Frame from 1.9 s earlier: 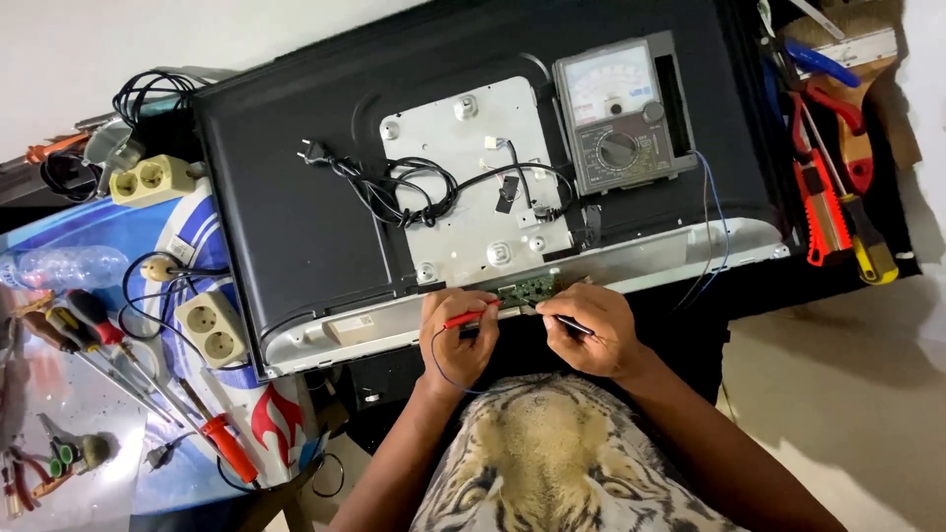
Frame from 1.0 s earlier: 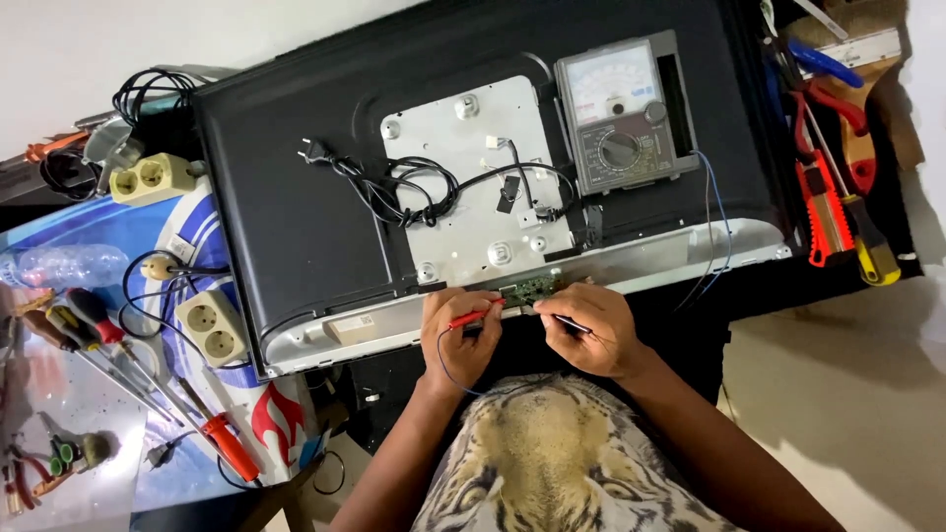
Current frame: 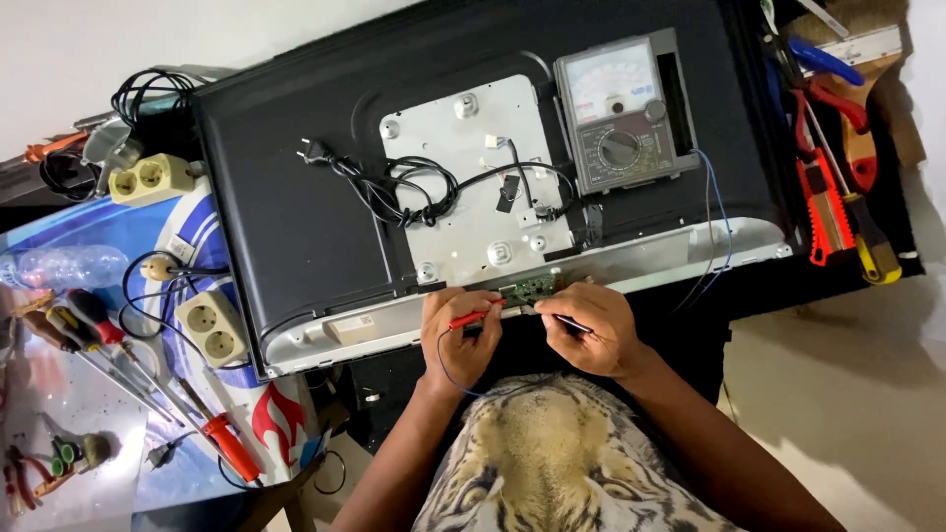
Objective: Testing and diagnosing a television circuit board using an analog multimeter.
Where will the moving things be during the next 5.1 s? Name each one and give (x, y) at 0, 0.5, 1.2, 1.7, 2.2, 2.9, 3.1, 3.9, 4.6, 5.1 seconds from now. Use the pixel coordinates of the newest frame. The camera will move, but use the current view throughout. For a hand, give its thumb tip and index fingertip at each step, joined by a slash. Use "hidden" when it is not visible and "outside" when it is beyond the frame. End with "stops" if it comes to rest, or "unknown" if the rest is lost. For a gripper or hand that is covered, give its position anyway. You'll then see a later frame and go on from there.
left hand: (498, 303)/(490, 308) (499, 303)/(489, 308) (499, 303)/(491, 308) (500, 303)/(490, 307) (500, 304)/(488, 308) (500, 304)/(490, 308) (501, 304)/(491, 308) (502, 305)/(492, 310) (481, 302)/(475, 311) (478, 303)/(469, 313)

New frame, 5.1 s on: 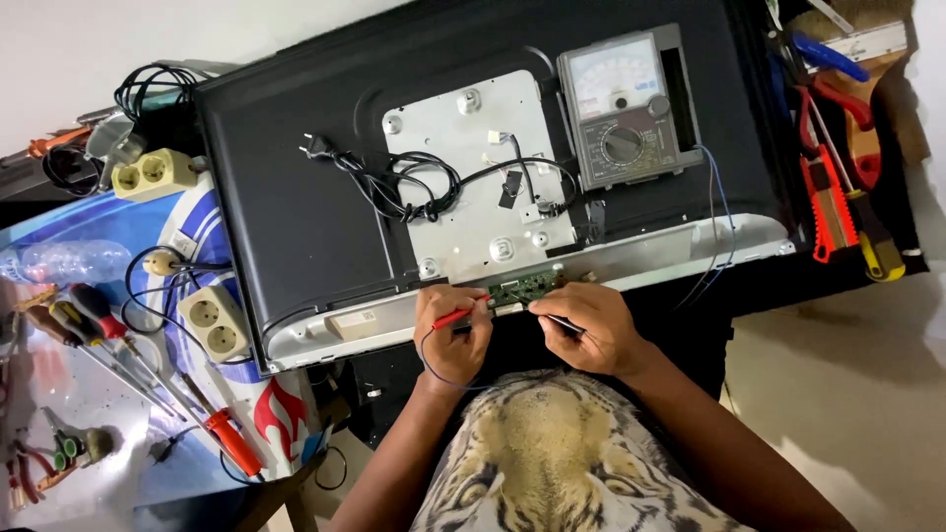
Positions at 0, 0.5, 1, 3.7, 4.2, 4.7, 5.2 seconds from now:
red multimeter probe: (454, 316) (460, 314) (462, 317) hidden hidden (496, 374) (494, 328)
black multimeter probe: (563, 322) (561, 322) (559, 322) hidden hidden (611, 320) (594, 307)

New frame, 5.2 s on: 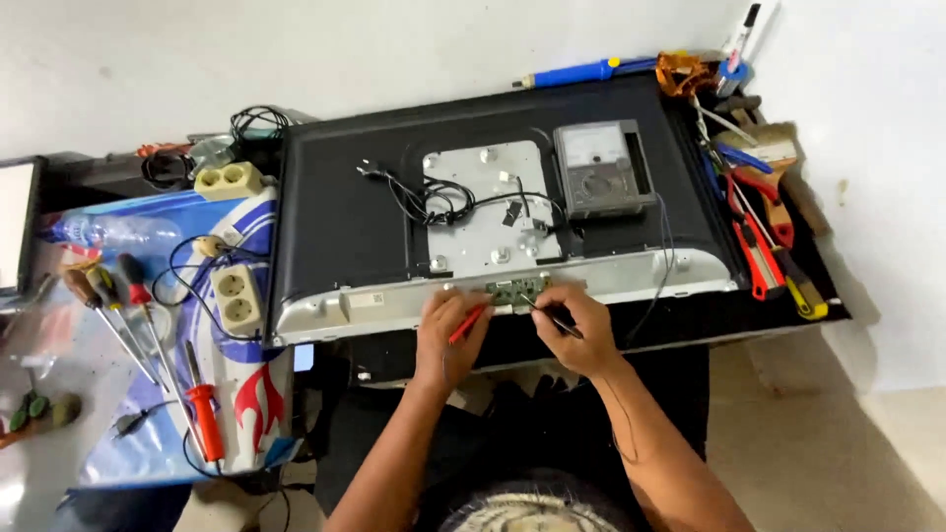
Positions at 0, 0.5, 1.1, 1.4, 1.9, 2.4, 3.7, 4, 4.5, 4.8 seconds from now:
black multimeter probe: (557, 319) (554, 320) (536, 317) stops
right hand: (535, 308)/(539, 304) (529, 305)/(532, 302) (511, 304)/(513, 295) (509, 302)/(508, 297) (506, 293)/(515, 293) (506, 300)/(513, 299) stops

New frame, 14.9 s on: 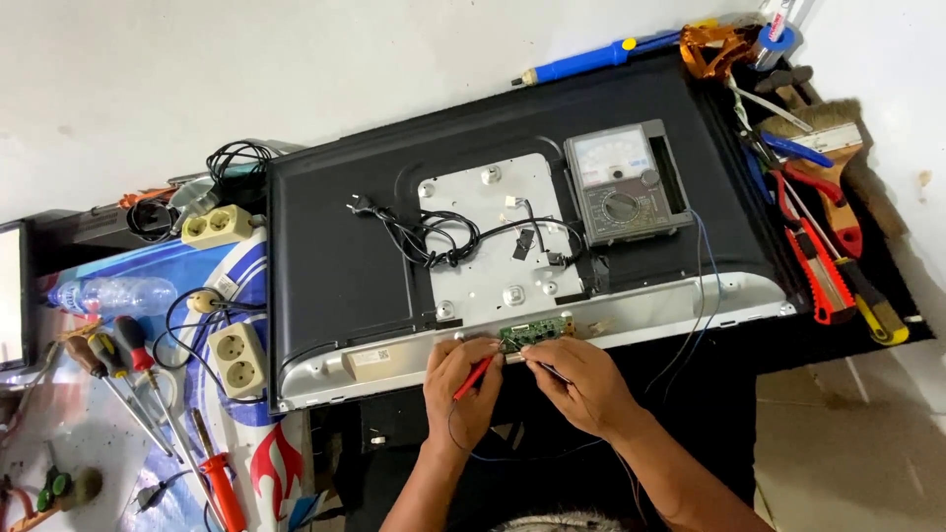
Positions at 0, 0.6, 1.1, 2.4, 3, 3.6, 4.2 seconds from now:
red multimeter probe: (473, 378) (472, 377) (473, 380) (470, 382) (472, 381) (497, 401) (578, 377)
left hand: (497, 355)/(498, 347) (499, 354)/(498, 348) (495, 358)/(495, 347) (498, 356)/(497, 351) (498, 358)/(497, 351) (523, 387)/(519, 366) (546, 427)/(525, 367)
right hand: (530, 367)/(523, 354) (530, 367)/(523, 354) (533, 367)/(526, 358) (524, 371)/(515, 359) (522, 373)/(515, 359) (513, 399)/(530, 400) (542, 370)/(529, 359)

